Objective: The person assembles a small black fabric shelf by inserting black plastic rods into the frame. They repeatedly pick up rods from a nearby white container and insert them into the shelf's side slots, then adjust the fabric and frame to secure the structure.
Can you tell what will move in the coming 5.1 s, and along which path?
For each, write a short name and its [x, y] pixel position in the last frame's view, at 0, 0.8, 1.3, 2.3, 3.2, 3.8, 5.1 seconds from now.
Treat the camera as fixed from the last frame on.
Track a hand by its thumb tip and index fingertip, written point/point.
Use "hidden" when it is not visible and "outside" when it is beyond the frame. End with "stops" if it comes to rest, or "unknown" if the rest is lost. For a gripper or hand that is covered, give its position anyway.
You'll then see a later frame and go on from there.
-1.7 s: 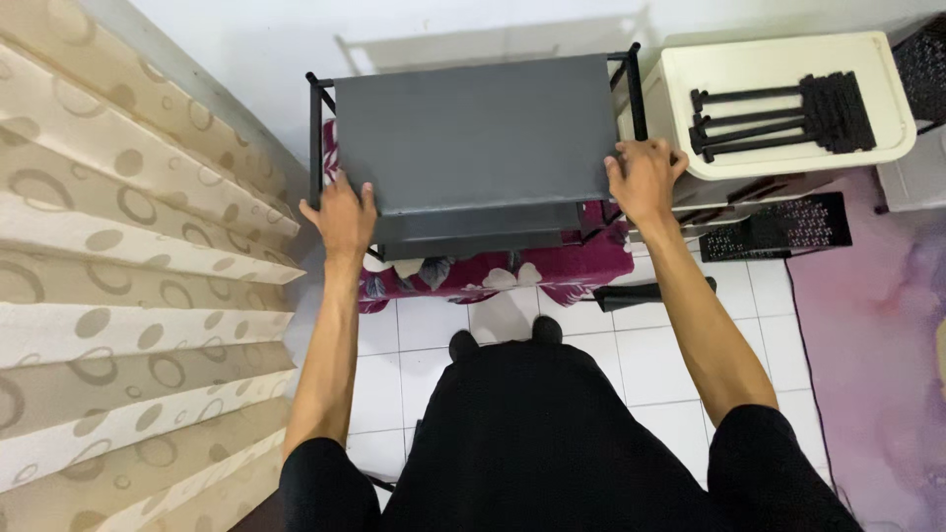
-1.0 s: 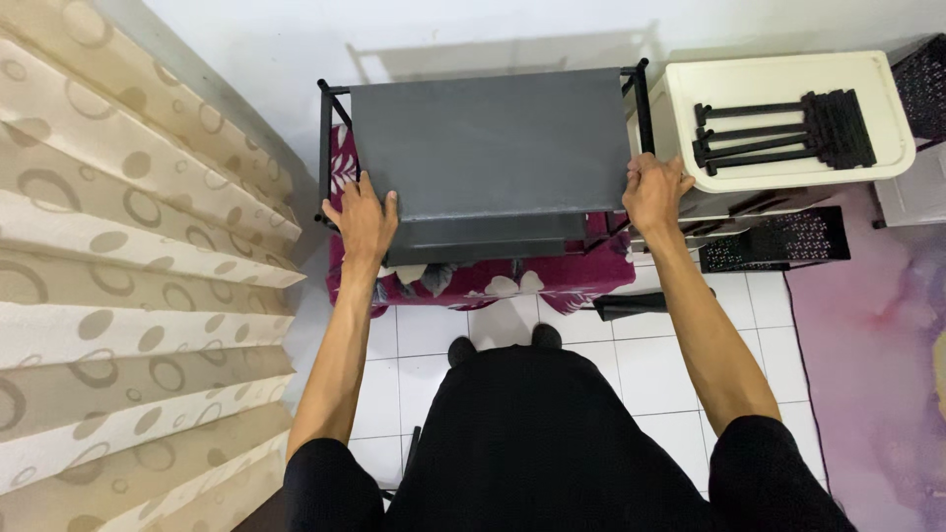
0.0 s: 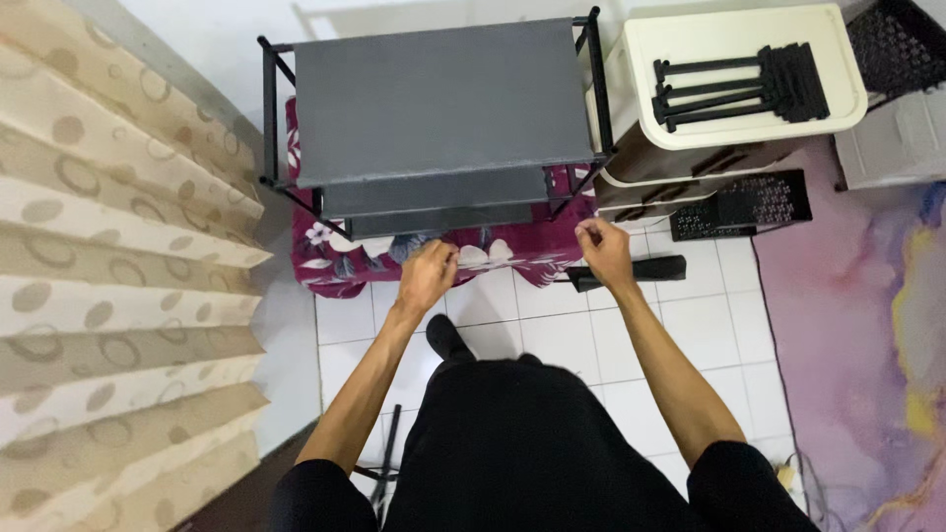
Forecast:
black shelf rack with gray fabric tiers: [438, 126] [433, 142] [428, 155] [440, 162] [430, 165] [443, 161] [441, 148]
left hand: [456, 261]/[454, 255] [487, 218]/[488, 202] [492, 210]/[493, 198] [409, 215]/[412, 203] [328, 229]/[322, 222] [408, 229]/[412, 214] [428, 245]/[414, 221]
right hand: [578, 229]/[579, 229] [565, 203]/[579, 184] [559, 194]/[564, 187] [531, 201]/[531, 194] [547, 199]/[551, 204] [497, 222]/[495, 213] [513, 229]/[519, 211]

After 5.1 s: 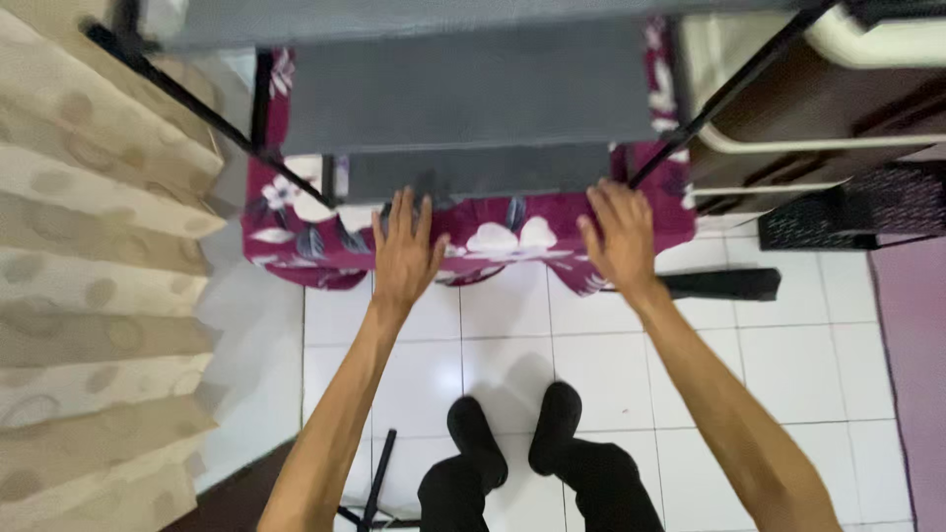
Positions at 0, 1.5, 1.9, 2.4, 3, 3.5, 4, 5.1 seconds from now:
black shelf rack with gray fabric tiers: [473, 81] outside outside outside outside hidden hidden hidden
left hand: [444, 240]/[424, 200] [143, 99]/[108, 128] [772, 93]/[719, 61] outside/[742, 58] unknown
right hand: [583, 219]/[593, 190] [834, 22]/[771, 58] outside/[739, 52] [774, 49]/[722, 81] unknown

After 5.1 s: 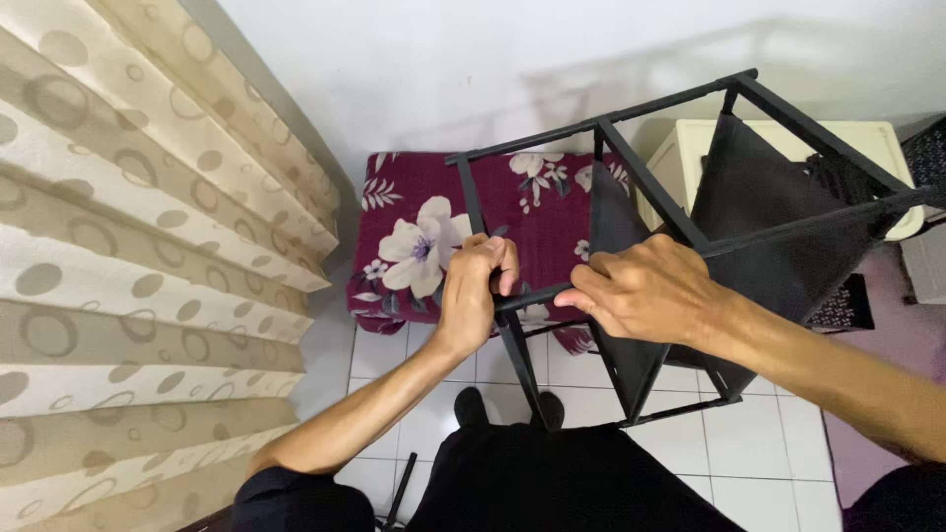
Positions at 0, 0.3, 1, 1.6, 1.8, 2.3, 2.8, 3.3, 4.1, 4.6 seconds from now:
black shelf rack with gray fabric tiers: [665, 251] [664, 250] [623, 219] [611, 221] [619, 227] [619, 252] [631, 242] [559, 230] [489, 192] [502, 171]
left hand: [494, 243]/[499, 287] [499, 241]/[504, 283] [497, 179]/[489, 149] [498, 189]/[482, 151] [496, 198]/[488, 185] [473, 114]/[509, 153] [466, 113]/[506, 147] [501, 127]/[507, 119] [563, 114]/[563, 106] [348, 214]/[316, 203]
right hand: [565, 304]/[597, 289] [563, 306]/[591, 286] [556, 269]/[579, 253] [565, 210]/[571, 202] [544, 134]/[549, 105] [528, 172]/[553, 170] [530, 167]/[551, 165] [600, 105]/[612, 132] [620, 221]/[635, 194] [646, 198]/[659, 171]

